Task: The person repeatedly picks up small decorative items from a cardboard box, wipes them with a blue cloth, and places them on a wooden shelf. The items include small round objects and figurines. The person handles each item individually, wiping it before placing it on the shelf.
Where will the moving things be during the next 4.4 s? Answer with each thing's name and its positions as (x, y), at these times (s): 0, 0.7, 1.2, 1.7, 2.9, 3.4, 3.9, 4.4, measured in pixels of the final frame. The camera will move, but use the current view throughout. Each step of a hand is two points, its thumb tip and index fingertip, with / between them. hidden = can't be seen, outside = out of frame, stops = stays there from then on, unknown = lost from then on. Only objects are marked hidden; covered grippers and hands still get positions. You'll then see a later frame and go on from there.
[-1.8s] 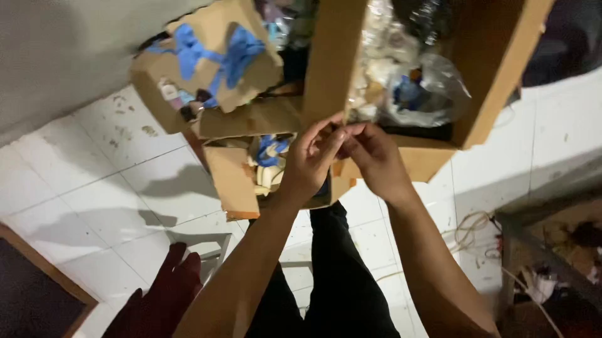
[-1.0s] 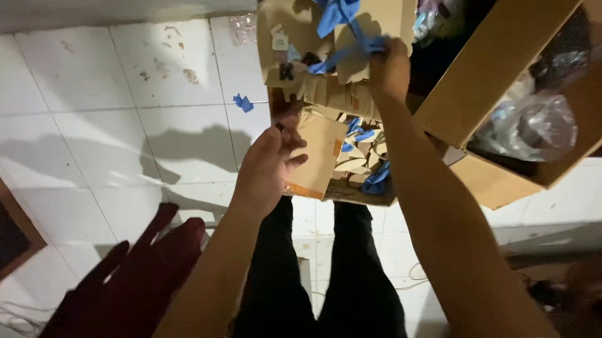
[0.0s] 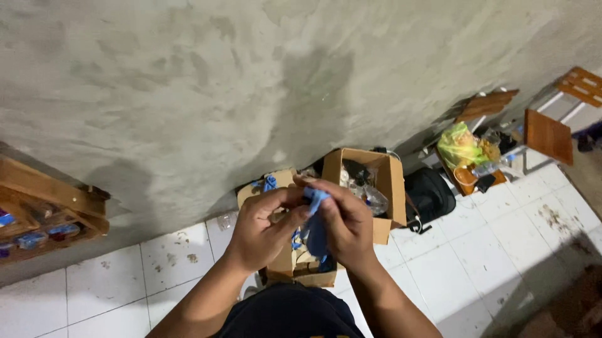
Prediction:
blue wiping cloth: (317, 211) (362, 187) (380, 181) (383, 173) (386, 172) (400, 163) (391, 168) (400, 167)
small maroon resin ornament: hidden hidden (392, 178) (402, 166) (422, 158) (413, 159) (405, 160) (397, 161)
left hand: (308, 208)/(314, 201) (377, 197)/(374, 181) (395, 185)/(391, 167) (403, 172)/(401, 157) (420, 165)/(418, 152) (409, 171)/(403, 153) (393, 173)/(388, 159) (397, 171)/(391, 158)
right hand: (316, 198)/(305, 180) (404, 178)/(387, 164) (408, 184)/(393, 160) (409, 163)/(390, 145) (416, 167)/(402, 158) (432, 168)/(420, 156) (412, 165)/(412, 158) (416, 169)/(417, 162)

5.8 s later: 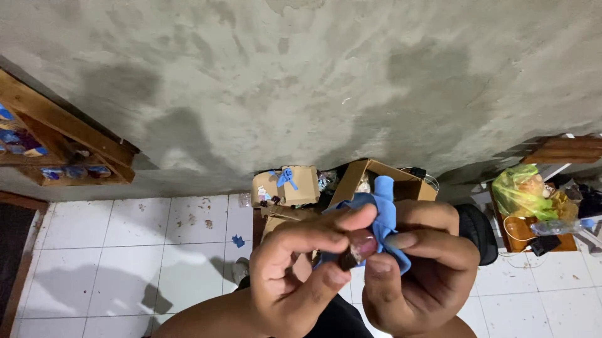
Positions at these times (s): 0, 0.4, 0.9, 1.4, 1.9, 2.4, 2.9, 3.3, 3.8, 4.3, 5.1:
blue wiping cloth: (383, 218) (380, 228) (373, 239) (352, 232) (344, 213) (346, 218) (346, 204) (356, 223) (370, 194) (347, 196) (314, 266)
small maroon resin ornament: (358, 249) (353, 256) (344, 266) (325, 256) (318, 242) (328, 246) (325, 234) (297, 209) (298, 185) stops
left hand: (337, 269)/(340, 245) (338, 278)/(334, 259) (342, 284)/(325, 269) (331, 276)/(304, 262) (327, 258)/(292, 249) (326, 268)/(308, 252) (313, 251)/(316, 229) (284, 220)/(292, 199) (282, 193)/(293, 175) (310, 173)/(321, 173) (293, 182)/(296, 181)
right hand: (383, 257)/(406, 245) (373, 265)/(400, 257) (366, 282)/(389, 276) (361, 278)/(361, 266) (353, 255)/(350, 247) (353, 266)/(365, 248) (351, 220)/(360, 210) (327, 206)/(329, 197) (347, 200)/(349, 188) (326, 179)/(323, 159) (319, 238)/(318, 240)

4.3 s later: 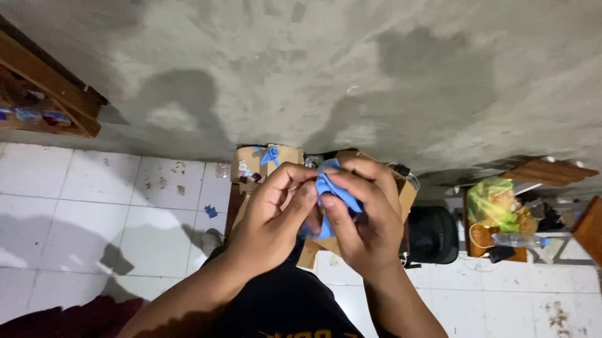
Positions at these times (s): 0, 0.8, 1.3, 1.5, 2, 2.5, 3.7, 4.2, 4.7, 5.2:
blue wiping cloth: (334, 192) (284, 247) (280, 175) (281, 164) stops
small maroon resin ornament: (294, 190) (284, 179) (243, 201) (229, 201) (56, 206) outside outside outside outside outside
left hand: (312, 187)/(323, 184) (284, 179)/(286, 175) (233, 196)/(241, 194) (216, 196)/(226, 196) (4, 194)/(48, 195) outside outside outside outside outside
right hand: (331, 198)/(332, 173) (296, 226)/(295, 228) (292, 179)/(297, 187) (262, 180)/(260, 168) (7, 223)/(8, 193) outside outside outside outside outside

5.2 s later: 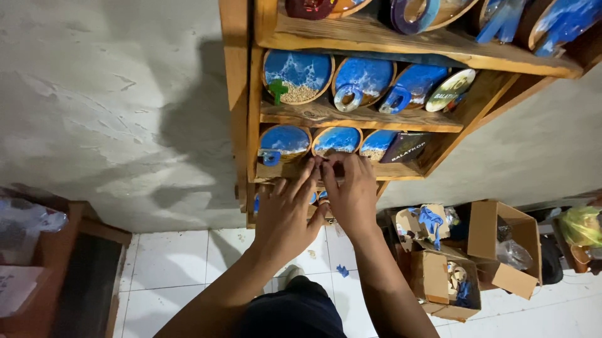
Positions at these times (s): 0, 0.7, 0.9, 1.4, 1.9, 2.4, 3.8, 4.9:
left hand: (325, 205)/(318, 172) (332, 203)/(329, 171) (335, 210)/(329, 172) (331, 214)/(323, 175) (321, 252)/(328, 240) (413, 281)/(411, 272) (548, 278)/(534, 278) (535, 262)/(527, 264)
right hand: (324, 163)/(337, 174) (334, 162)/(340, 177) (338, 164)/(343, 177) (339, 177)/(342, 175) (325, 254)/(321, 242) (413, 284)/(410, 276) (542, 295)/(534, 297) (497, 267)/(499, 268)

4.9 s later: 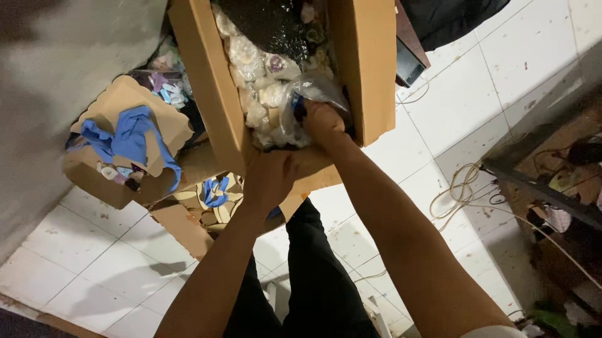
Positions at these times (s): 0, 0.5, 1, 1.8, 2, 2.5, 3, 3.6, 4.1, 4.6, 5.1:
blue wiping cloth: (134, 134) (134, 134) (134, 134) (134, 134) (134, 134) (133, 181) outside hidden hidden hidden hidden
small blue and clear resin ornament: hidden hidden (279, 129) (108, 242) (93, 263) (54, 324) hidden hidden hidden hidden hidden
left hand: (298, 163)/(295, 162) (294, 158)/(284, 171) (247, 162)/(245, 145) (116, 246)/(110, 237) (95, 266)/(87, 260) (52, 326)/(58, 319) unknown
right hand: (312, 114)/(319, 110) (297, 99)/(310, 108) (286, 127)/(285, 127) (110, 225)/(118, 238) (118, 177)/(117, 151) (138, 187)/(146, 187) unknown

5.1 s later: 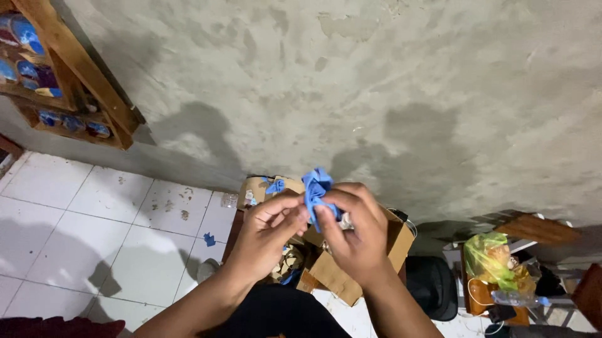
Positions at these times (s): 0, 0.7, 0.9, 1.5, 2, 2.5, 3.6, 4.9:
blue wiping cloth: (318, 192) (318, 202) (320, 200) (337, 198) (337, 200) (326, 204) (323, 196) (332, 215)
left hand: (306, 216)/(314, 203) (305, 218)/(314, 213) (311, 222)/(322, 217) (326, 217)/(334, 204) (325, 212)/(337, 201) (311, 205)/(319, 191) (308, 210)/(313, 208) (312, 218)/(321, 206)
right hand: (319, 208)/(323, 197) (317, 217)/(321, 208) (320, 209)/(329, 199) (341, 211)/(349, 202) (338, 216)/(346, 216) (326, 216)/(333, 213) (325, 207)/(338, 198) (330, 211)/(326, 205)

